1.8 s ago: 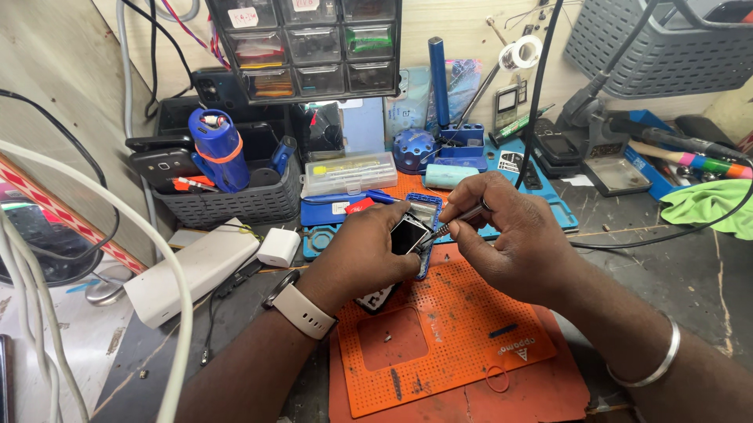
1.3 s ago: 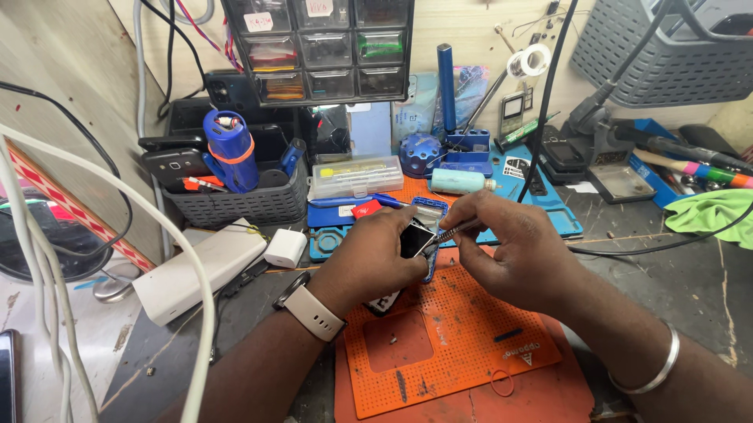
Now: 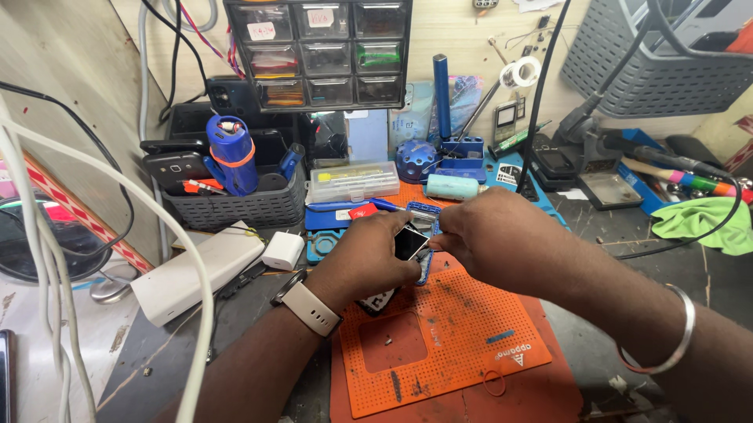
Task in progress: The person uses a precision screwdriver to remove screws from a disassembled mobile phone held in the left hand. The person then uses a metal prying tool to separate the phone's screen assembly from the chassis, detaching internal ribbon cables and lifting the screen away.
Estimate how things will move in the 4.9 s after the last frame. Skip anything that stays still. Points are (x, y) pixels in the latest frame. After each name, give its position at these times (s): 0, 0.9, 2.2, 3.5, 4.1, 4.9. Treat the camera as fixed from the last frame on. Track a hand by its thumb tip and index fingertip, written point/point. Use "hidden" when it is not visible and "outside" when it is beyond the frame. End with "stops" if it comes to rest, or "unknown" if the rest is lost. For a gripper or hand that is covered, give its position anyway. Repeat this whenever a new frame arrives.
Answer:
silver precision screwdriver: (431, 247) (441, 238) (441, 237) (469, 218) (488, 205) (457, 238)
black phone chassis: (394, 266) (394, 266) (393, 266) (417, 284) (412, 274) (410, 277)
phone screen and keypad board assembly: (397, 262) (395, 263) (394, 263) (407, 277) stops
left hand: (414, 272)/(412, 232) (416, 271)/(416, 234) (413, 270)/(413, 232) (430, 272)/(443, 226) (431, 270)/(432, 220) (424, 240)/(426, 223)
right hand: (443, 251)/(463, 248) (444, 242)/(422, 211) (432, 255)/(424, 218) (466, 228)/(468, 214) (480, 207)/(487, 201) (436, 278)/(452, 250)

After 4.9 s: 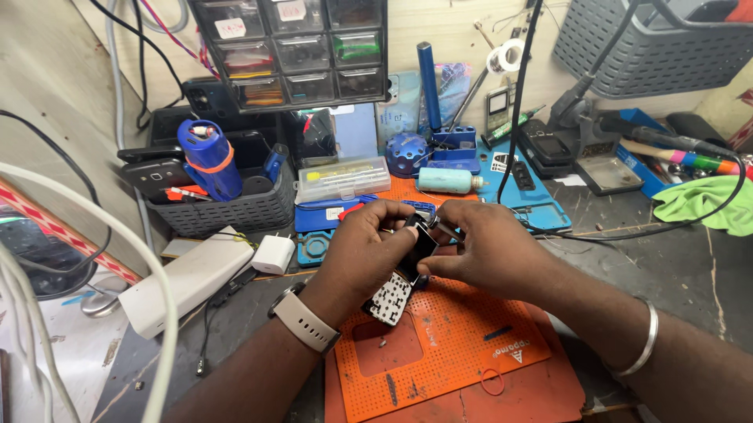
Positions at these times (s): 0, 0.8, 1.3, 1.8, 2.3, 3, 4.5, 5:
silver precision screwdriver: (447, 229) (449, 236) (449, 236) (487, 193) (463, 192) (463, 197) (463, 188) (471, 176)
black phone chassis: (401, 273) (413, 282) (405, 278) (395, 266) (393, 265) (398, 257) (396, 260) (404, 272)
phone screen and keypad board assembly: (399, 274) (408, 279) (401, 282) (393, 269) (391, 268) (398, 254) (393, 255) (391, 275)
left hand: (413, 234)/(415, 216) (423, 242)/(419, 225) (403, 252)/(425, 232) (392, 232)/(408, 215) (390, 221)/(405, 212) (425, 264)/(401, 201) (426, 254)/(411, 202) (421, 223)/(442, 204)
right hand: (427, 272)/(442, 242) (434, 286)/(452, 242) (432, 275)/(437, 232) (478, 163)/(476, 191) (449, 193)/(452, 195) (445, 221)/(447, 211) (461, 191)/(453, 194) (470, 174)/(459, 178)

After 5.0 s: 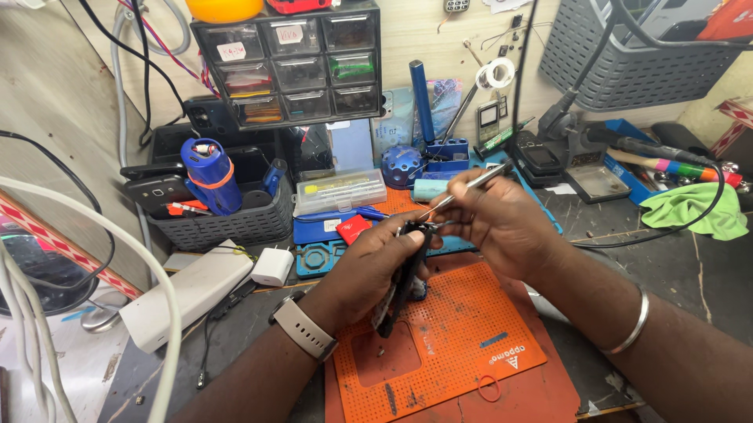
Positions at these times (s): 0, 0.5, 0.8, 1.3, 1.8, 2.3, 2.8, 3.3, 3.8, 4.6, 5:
silver precision screwdriver: (466, 188) (448, 224) (449, 223) (451, 222) (449, 218) (435, 223) (444, 217) (452, 211) (455, 228) (445, 237) (443, 234)
black phone chassis: (402, 282) (404, 283) (409, 290) (414, 300) (416, 301) (411, 303) (402, 290) (398, 243) (392, 209) (385, 216) (376, 221)
phone screen and keypad board assembly: (389, 286) (396, 283) (396, 293) (410, 305) (414, 304) (410, 308) (412, 305) (402, 275) (405, 243) (406, 251) (402, 243)
left hand: (419, 234)/(438, 215) (415, 244)/(425, 229) (417, 244)/(427, 221) (425, 243)/(416, 247) (404, 255)/(420, 222) (406, 256)/(415, 214) (413, 258)/(421, 237) (391, 227)/(394, 199) (376, 213)/(377, 179) (382, 219)/(384, 201) (370, 208)/(372, 189)
right hand: (465, 186)/(455, 190) (427, 261)/(433, 236) (437, 256)/(431, 236) (431, 250)/(436, 247) (437, 252)/(437, 248) (439, 232)/(424, 257) (440, 242)/(433, 249) (440, 236)/(430, 232) (433, 259)/(432, 242) (429, 259)/(409, 224) (437, 261)/(418, 228)

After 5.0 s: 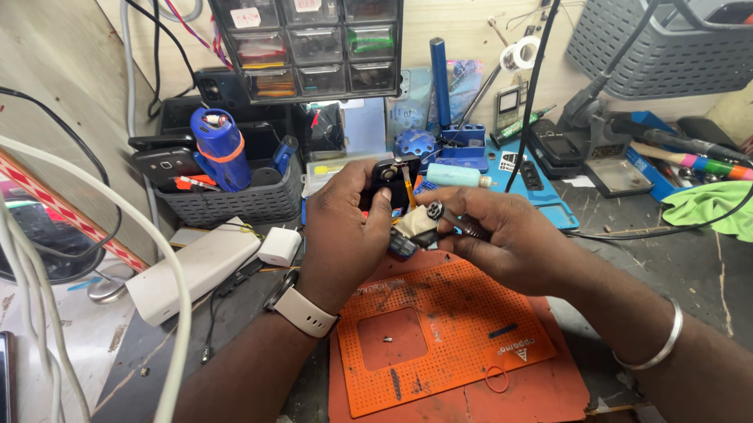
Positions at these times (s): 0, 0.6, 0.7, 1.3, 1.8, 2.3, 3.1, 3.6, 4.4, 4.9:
silver precision screwdriver: (458, 222) (473, 198) (471, 203) (499, 191) (490, 181) (488, 188) (482, 198) (472, 221) (472, 212) (475, 214)
black phone chassis: (392, 204) (399, 221) (397, 226) (416, 246) (438, 275) (427, 269) (431, 273) (435, 291) (442, 290) (433, 285)
phone screen and keypad board assembly: (418, 228) (427, 241) (430, 240) (461, 256) (481, 280) (481, 280) (481, 280) (481, 280) (481, 280) (483, 290)
left hand: (386, 191)/(389, 171) (392, 188)/(393, 169) (393, 192)/(398, 177) (416, 218)/(424, 188) (438, 247)/(448, 224) (426, 235)/(440, 224) (439, 260)/(446, 228) (443, 274)/(451, 250) (452, 280)/(458, 253) (439, 281)/(444, 245)
right hand: (450, 249)/(433, 215) (456, 225)/(445, 214) (464, 233)/(451, 221) (498, 161)/(480, 191) (486, 176)/(476, 189) (484, 184)/(481, 192) (471, 209)/(467, 206) (453, 243)/(458, 231) (456, 233)/(467, 226) (453, 235)/(454, 220)

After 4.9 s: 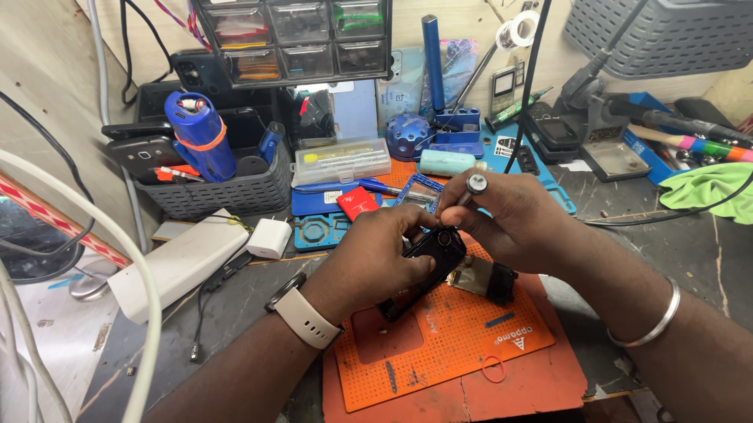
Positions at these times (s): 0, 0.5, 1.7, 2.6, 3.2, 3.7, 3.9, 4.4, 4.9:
silver precision screwdriver: (466, 199) (455, 209) (506, 168) (470, 207) (467, 204) (471, 197) (472, 193) (479, 180) (474, 187)
black phone chassis: (424, 274) (429, 277) (421, 260) (412, 246) (409, 246) (410, 245) (412, 243) stops
phone screen and keypad board assembly: (475, 277) (476, 279) (478, 278) (466, 265) (468, 253) (470, 248) (470, 248) (467, 246) (463, 248)
left hand: (430, 269)/(435, 232) (436, 269)/(424, 231) (426, 243)/(427, 222) (417, 232)/(418, 217) (412, 229)/(411, 216) (414, 225)/(412, 212) (412, 226)/(410, 214) (416, 218)/(416, 205) (418, 225)/(419, 211)
right hand: (443, 221)/(444, 205) (439, 232)/(444, 221) (499, 135)/(482, 159) (452, 247)/(448, 209) (451, 238)/(456, 221) (461, 226)/(459, 218) (463, 224)/(464, 222) (453, 204)/(459, 206) (460, 214)/(465, 209)

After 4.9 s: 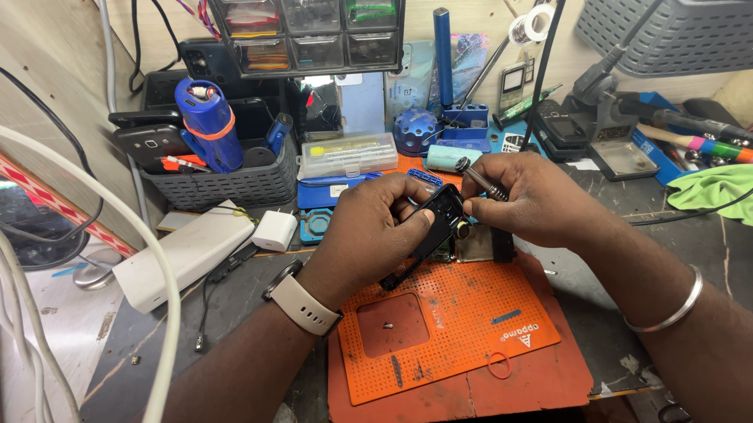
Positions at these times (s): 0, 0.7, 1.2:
silver precision screwdriver: (484, 183) (478, 185) (471, 229)
black phone chassis: (424, 236) (420, 236) (410, 223)
phone screen and keypad board assembly: (471, 244) (468, 247) (440, 249)
left hand: (427, 219)/(428, 206) (421, 219)/(422, 207) (404, 206)/(400, 191)
right hand: (468, 210)/(474, 205) (462, 211)/(464, 205) (456, 262)/(465, 238)

